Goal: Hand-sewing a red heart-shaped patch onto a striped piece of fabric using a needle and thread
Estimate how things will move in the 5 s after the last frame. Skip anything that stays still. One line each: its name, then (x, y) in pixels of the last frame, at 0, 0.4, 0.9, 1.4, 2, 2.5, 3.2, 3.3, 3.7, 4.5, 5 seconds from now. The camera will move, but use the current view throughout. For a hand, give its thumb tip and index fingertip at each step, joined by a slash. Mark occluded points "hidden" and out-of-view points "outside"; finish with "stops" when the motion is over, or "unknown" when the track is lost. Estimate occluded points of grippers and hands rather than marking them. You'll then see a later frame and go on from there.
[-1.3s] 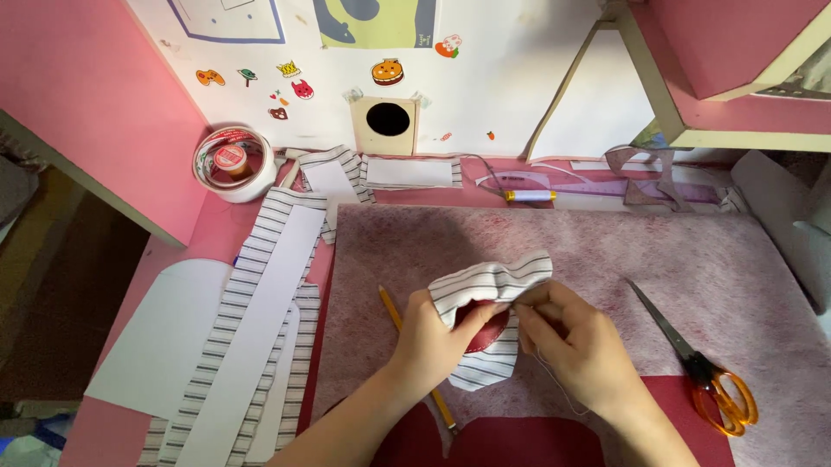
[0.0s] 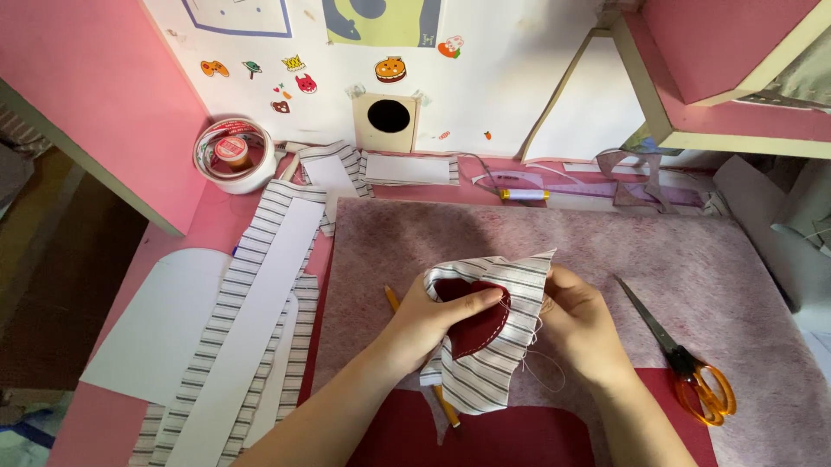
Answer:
sewing needle with white thread: (540, 309) (546, 295) (709, 257) (542, 317) (663, 238) (705, 239) (603, 277) (600, 272) (551, 278) (544, 289) (545, 286)
left hand: (499, 296)/(501, 280) (501, 296)/(498, 286) (499, 295)/(498, 284) (506, 294)/(505, 283) (501, 293)/(495, 288) (502, 295)/(497, 290) (499, 288)/(495, 284) (497, 285)/(494, 280) (499, 285)/(493, 279) (498, 286)/(496, 283) (494, 279)/(495, 267)
right hand: (522, 296)/(513, 278) (545, 281)/(537, 278) (716, 256)/(714, 252) (515, 304)/(505, 302) (669, 237)/(657, 246) (719, 241)/(703, 243) (602, 271)/(638, 264) (612, 268)/(679, 255) (551, 282)/(548, 274) (545, 284)/(543, 264) (538, 288)/(531, 273)

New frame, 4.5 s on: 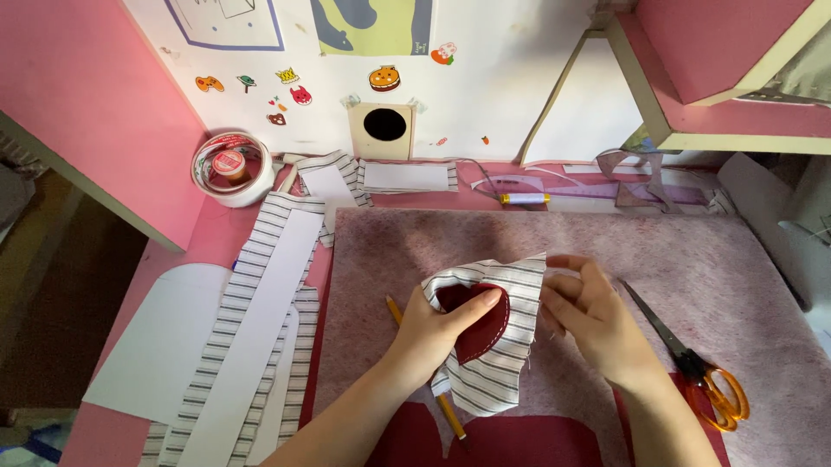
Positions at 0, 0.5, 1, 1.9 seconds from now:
striped fabric with red heart patch: (486, 330) (483, 326) (485, 311) (479, 316)
left hand: (497, 296)/(495, 292) (492, 289)/(493, 276) (496, 280)/(497, 273) (488, 283)/(486, 282)
right hand: (546, 291)/(543, 270) (539, 295)/(532, 280) (535, 298)/(533, 293) (520, 307)/(507, 294)

